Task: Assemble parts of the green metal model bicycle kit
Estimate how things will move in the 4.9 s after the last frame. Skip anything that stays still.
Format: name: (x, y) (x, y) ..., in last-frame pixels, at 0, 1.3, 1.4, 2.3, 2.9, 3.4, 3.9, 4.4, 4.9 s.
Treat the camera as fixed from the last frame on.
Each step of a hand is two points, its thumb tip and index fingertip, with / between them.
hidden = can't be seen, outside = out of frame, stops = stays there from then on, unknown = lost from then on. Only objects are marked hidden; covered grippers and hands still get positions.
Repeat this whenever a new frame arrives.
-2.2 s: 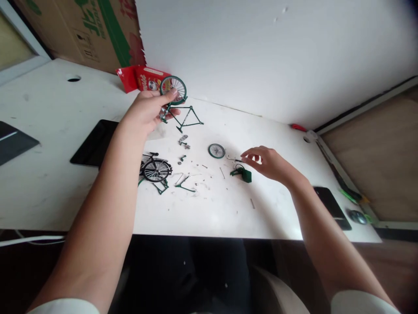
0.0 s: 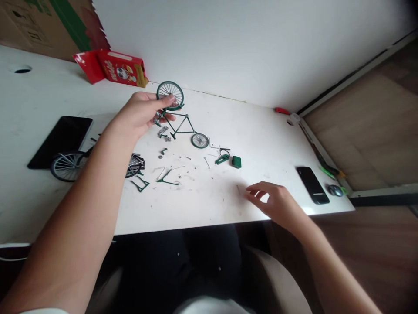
green model bicycle frame with wheel: (172, 110) (193, 135) (189, 129) (168, 113) (194, 136) (206, 142) (211, 140) (212, 142) (219, 139)
thin metal axle pin: (238, 190) (224, 133) (225, 133) (214, 134) (220, 131) (216, 135) (218, 132) (218, 134) (223, 134)
left hand: (181, 97)/(175, 101) (200, 123)/(196, 129) (195, 116)/(193, 123) (169, 91)/(169, 101) (204, 120)/(198, 131) (217, 130)/(211, 139) (219, 127)/(215, 139) (219, 130)/(215, 142) (225, 133)/(222, 141)
right hand: (246, 194)/(247, 194) (226, 122)/(224, 128) (229, 125)/(228, 131) (217, 137)/(216, 136) (223, 132)/(224, 133) (221, 136)/(220, 137) (225, 134)/(223, 136) (229, 136)/(222, 137) (238, 137)/(227, 136)

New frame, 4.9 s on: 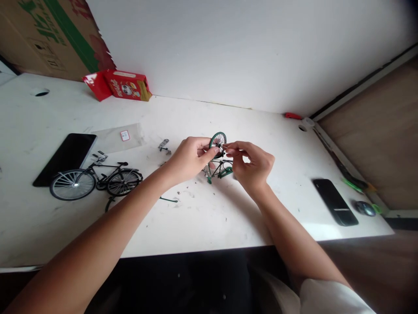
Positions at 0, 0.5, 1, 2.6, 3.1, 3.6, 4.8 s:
green model bicycle frame with wheel: (217, 154) (221, 153) (222, 153) (222, 148) (221, 147) (215, 145) (206, 132)
thin metal axle pin: (223, 147) (228, 147) (228, 147) hidden (227, 146) (223, 146) (208, 136)
left hand: (224, 148)/(222, 156) (225, 150)/(225, 156) (225, 153)/(226, 159) (220, 153)/(225, 146) (219, 151)/(223, 135) (220, 147)/(219, 141) (203, 133)/(209, 126)

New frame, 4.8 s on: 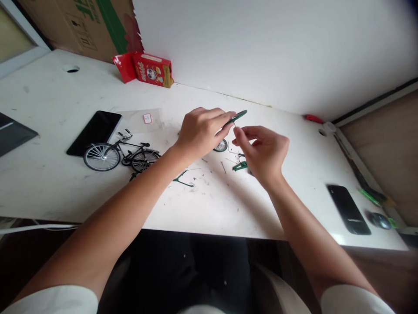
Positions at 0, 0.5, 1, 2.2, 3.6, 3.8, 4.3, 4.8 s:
green model bicycle frame with wheel: (232, 121) (213, 102) (204, 91) (242, 123) (243, 137) (245, 143) (233, 140) (211, 113)
thin metal axle pin: (234, 125) (221, 102) (211, 94) (241, 133) (248, 139) (251, 144) (247, 148) (225, 157)
left hand: (230, 122)/(235, 116) (219, 101)/(219, 99) (213, 95)/(208, 95) (229, 128)/(237, 127) (245, 138)/(241, 144) (246, 140)/(240, 150) (239, 130)/(237, 135) (211, 97)/(209, 106)
right hand: (238, 127)/(237, 136) (223, 102)/(221, 115) (211, 100)/(213, 107) (238, 128)/(241, 134) (252, 148)/(245, 147) (259, 155)/(249, 152) (250, 148)/(248, 153) (226, 159)/(223, 158)

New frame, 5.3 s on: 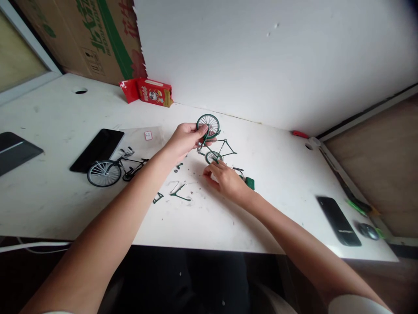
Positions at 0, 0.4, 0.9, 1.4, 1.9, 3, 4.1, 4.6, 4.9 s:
green model bicycle frame with wheel: (212, 137) (226, 153) (244, 170) (246, 171) (247, 169) (249, 169) (247, 169) (247, 169) (245, 166)
short metal axle pin: (204, 174) (242, 152) (248, 164) (250, 165) stops
left hand: (212, 124)/(211, 132) (230, 139)/(228, 147) (254, 162)/(252, 166) (253, 164)/(254, 166) (251, 171)/(253, 175) (250, 171)/(251, 175) (250, 173)/(251, 168) (249, 173)/(250, 172) (247, 171)/(248, 168)
right hand: (207, 177)/(204, 178) (245, 162)/(244, 159) (252, 163)/(252, 168) (259, 165)/(255, 169) (262, 168)/(259, 172) (257, 169)/(258, 173) (255, 168)/(257, 175) (254, 168)/(255, 175) (250, 167)/(256, 169)

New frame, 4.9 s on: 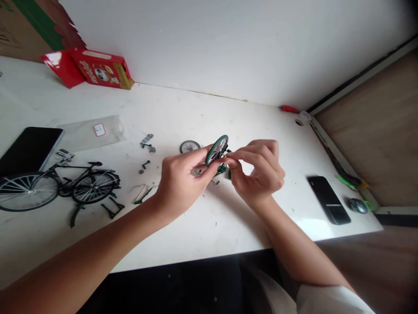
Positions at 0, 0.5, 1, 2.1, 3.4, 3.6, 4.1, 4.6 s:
left hand: (221, 162)/(221, 158) (218, 163)/(229, 153) (212, 156)/(220, 154) (211, 157)/(214, 162) (212, 159)/(213, 163) (216, 160)/(216, 163) (221, 162)/(216, 170) (217, 156)/(211, 174)
right hand: (223, 157)/(231, 160) (226, 160)/(227, 167) (224, 157)/(223, 163) (222, 158)/(222, 167) (223, 159)/(223, 169) (226, 158)/(222, 162) (229, 153)/(226, 157) (230, 155)/(228, 159)

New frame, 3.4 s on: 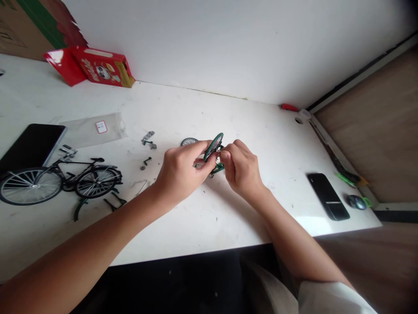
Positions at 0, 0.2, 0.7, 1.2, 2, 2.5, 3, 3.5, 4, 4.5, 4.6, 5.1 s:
green model bicycle frame with wheel: (214, 153) (217, 154) (219, 152) (220, 151) (221, 152) (221, 152) (223, 152) (222, 152) (222, 150) (220, 152) stops
short metal axle pin: (221, 149) (223, 150) (225, 148) (225, 149) (227, 147) (228, 148) (230, 148) (228, 149) (227, 148) (224, 150) stops
left hand: (213, 154)/(214, 158) (217, 155)/(217, 158) (222, 156)/(216, 165) (218, 150)/(212, 169) (221, 155)/(230, 156) (224, 157)/(233, 154) (223, 163)/(225, 169) (221, 161)/(230, 158) (218, 160)/(229, 149) (218, 158)/(224, 153) (217, 157)/(223, 151) (215, 157)/(223, 158)
right hand: (224, 154)/(223, 164) (226, 153)/(223, 158) (230, 148)/(227, 152) (231, 150)/(228, 154) (235, 145)/(234, 154) (237, 146)/(234, 154) (238, 148)/(237, 158) (234, 147)/(234, 165) (229, 151)/(228, 167) (227, 150)/(226, 162) (226, 151)/(225, 162) (224, 152)/(224, 169)

